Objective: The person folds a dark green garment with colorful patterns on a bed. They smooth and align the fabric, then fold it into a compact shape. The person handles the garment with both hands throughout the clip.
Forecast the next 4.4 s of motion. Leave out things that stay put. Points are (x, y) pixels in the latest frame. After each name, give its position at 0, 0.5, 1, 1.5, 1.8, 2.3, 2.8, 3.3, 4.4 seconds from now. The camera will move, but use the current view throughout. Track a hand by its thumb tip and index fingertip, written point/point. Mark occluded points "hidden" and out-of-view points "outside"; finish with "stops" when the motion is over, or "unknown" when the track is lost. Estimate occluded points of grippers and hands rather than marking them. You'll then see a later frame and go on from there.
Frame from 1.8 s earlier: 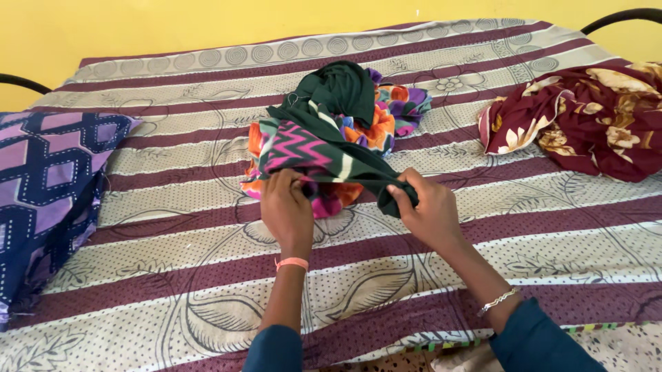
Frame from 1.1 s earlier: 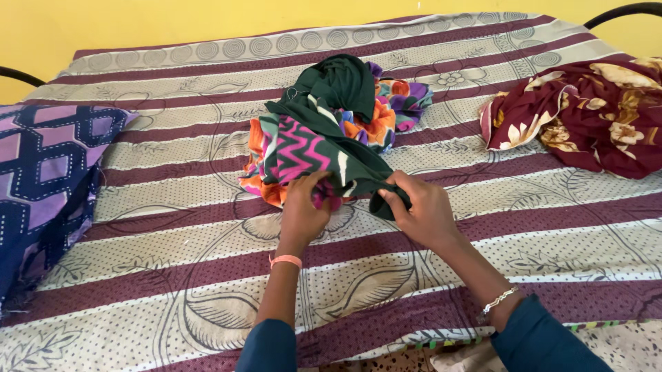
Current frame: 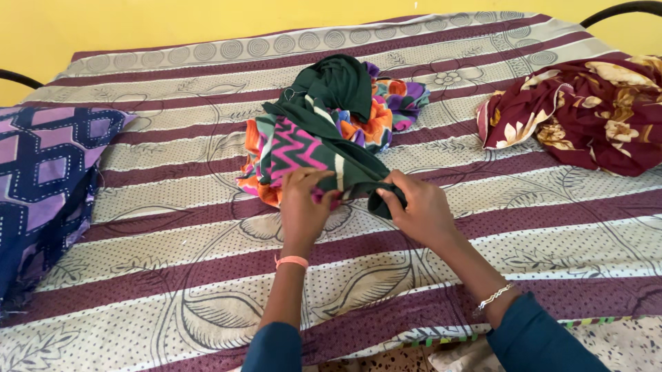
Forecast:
left hand: (337, 194)/(330, 173) (342, 190)/(341, 184) (336, 197)/(340, 190) (320, 189)/(327, 180) (326, 189)/(330, 183) (367, 199)/(354, 181) (334, 193)/(324, 184) (330, 191)/(323, 179) (321, 187)/(294, 147)
right hand: (381, 190)/(387, 187) (378, 195)/(384, 189) (380, 191)/(384, 186) (380, 192)/(383, 183) (379, 192)/(387, 158) (369, 209)/(378, 202) (372, 195)/(380, 189) (372, 199)/(379, 194) (386, 191)/(388, 183)

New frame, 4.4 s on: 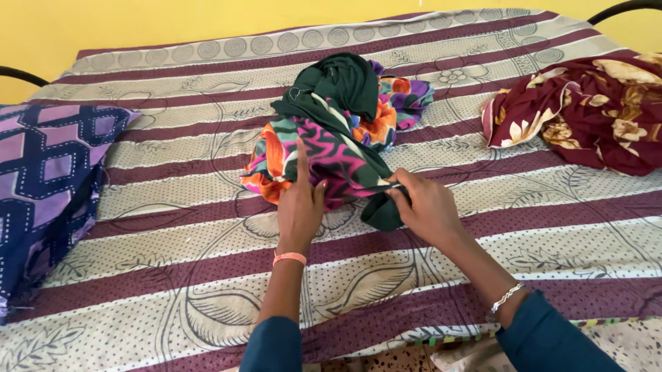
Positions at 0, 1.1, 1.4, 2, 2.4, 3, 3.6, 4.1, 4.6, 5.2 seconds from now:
left hand: (323, 185)/(297, 145) (348, 197)/(346, 181) (347, 191)/(348, 178) (349, 202)/(350, 191) (355, 206)/(345, 179) (266, 173)/(268, 162) (349, 188)/(348, 181) (352, 191)/(344, 172) (345, 198)/(338, 189) (299, 168)/(278, 166)
right hand: (388, 190)/(391, 182) (398, 186)/(401, 177) (394, 187)/(397, 178) (396, 187)/(396, 177) (395, 187)/(395, 177) (415, 166)/(411, 161) (372, 200)/(387, 187) (394, 183)/(396, 177) (416, 176)/(416, 168) (435, 177)/(438, 170)

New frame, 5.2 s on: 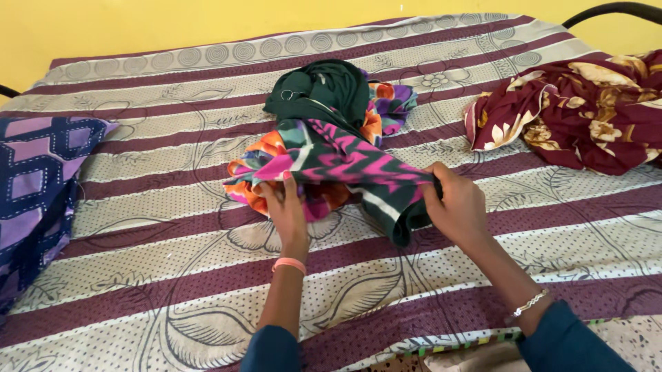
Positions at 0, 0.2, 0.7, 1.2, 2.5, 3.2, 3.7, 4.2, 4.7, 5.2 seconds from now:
left hand: (286, 177)/(264, 176) (308, 180)/(298, 175) (329, 194)/(334, 191) (301, 185)/(282, 158) (274, 195)/(279, 204) (285, 197)/(290, 211) (247, 208)/(255, 208) (268, 208)/(249, 197) (364, 205)/(359, 192) (360, 215)/(356, 205)
right hand: (424, 184)/(427, 177) (424, 189)/(425, 179) (416, 193)/(416, 182) (410, 203)/(412, 194) (414, 187)/(413, 178) (413, 189)/(412, 181) (426, 189)/(425, 180) (418, 185)/(419, 177) (404, 194)/(405, 183) (403, 195)/(401, 184)

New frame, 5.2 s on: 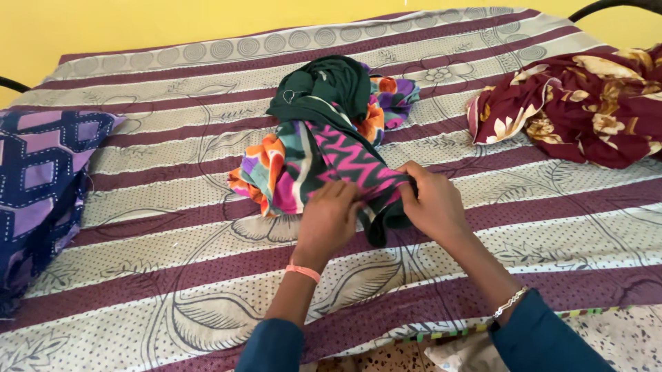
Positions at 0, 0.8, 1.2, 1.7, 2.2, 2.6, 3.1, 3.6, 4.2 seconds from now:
left hand: (359, 203)/(355, 193) (376, 203)/(368, 189) (364, 199)/(361, 183) (280, 174)/(277, 150) (368, 192)/(368, 176) (361, 199)/(359, 184) (319, 197)/(308, 182) (328, 204)/(320, 205) (336, 191)/(330, 178)
right hand: (401, 184)/(399, 174) (389, 192)/(386, 180) (384, 192)/(382, 179) (383, 188)/(395, 187) (370, 212)/(377, 163) (379, 193)/(374, 182) (387, 182)/(382, 173) stops

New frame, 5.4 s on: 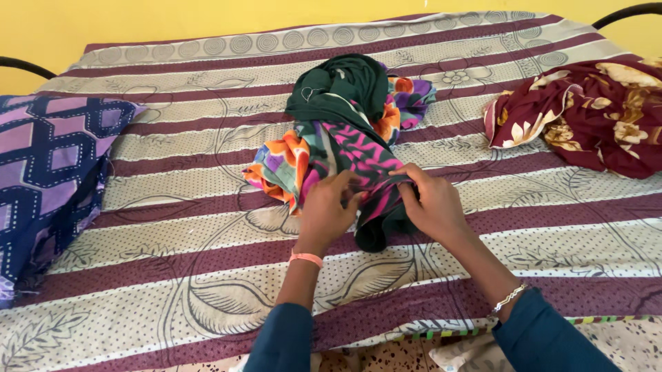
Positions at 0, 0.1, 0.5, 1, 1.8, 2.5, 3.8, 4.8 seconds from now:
left hand: (364, 196)/(357, 182) (367, 198)/(366, 183) (344, 202)/(350, 187) (319, 185)/(331, 176) (355, 203)/(351, 183) (314, 177)/(321, 153) (301, 181)/(301, 174) (349, 192)/(300, 157)
right hand: (400, 184)/(394, 174) (400, 184)/(393, 173) (402, 186)/(393, 174) (402, 181)/(397, 171) (402, 182)/(396, 170) (412, 176)/(407, 163) (445, 158)/(449, 158) (430, 171)/(424, 161)

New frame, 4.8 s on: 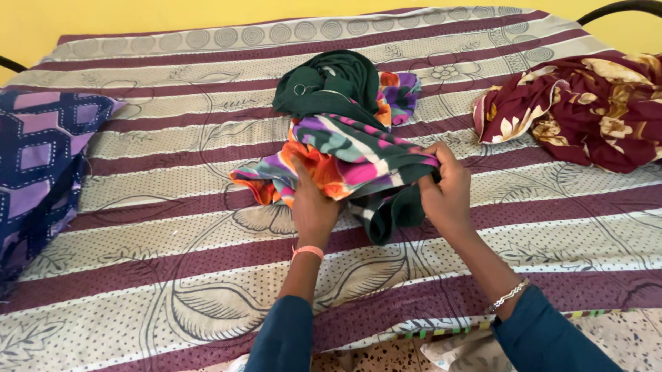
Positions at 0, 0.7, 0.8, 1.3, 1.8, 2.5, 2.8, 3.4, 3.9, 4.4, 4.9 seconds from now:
left hand: (340, 192)/(290, 157) (281, 176)/(279, 168) (253, 173)/(252, 170) (294, 197)/(290, 186) (370, 200)/(366, 183) (380, 211)/(372, 186) (382, 201)/(371, 181) (295, 175)/(298, 148) (374, 199)/(372, 168) (326, 199)/(335, 185) (287, 163)/(293, 159)
right hand: (423, 172)/(418, 161) (426, 168)/(421, 159) (424, 169)/(421, 159) (428, 170)/(426, 159) (420, 171)/(417, 161) (425, 163)/(414, 150) (413, 165)/(405, 153) (392, 182)/(390, 167) (378, 215)/(375, 176) (379, 197)/(384, 187) (435, 176)/(435, 172)

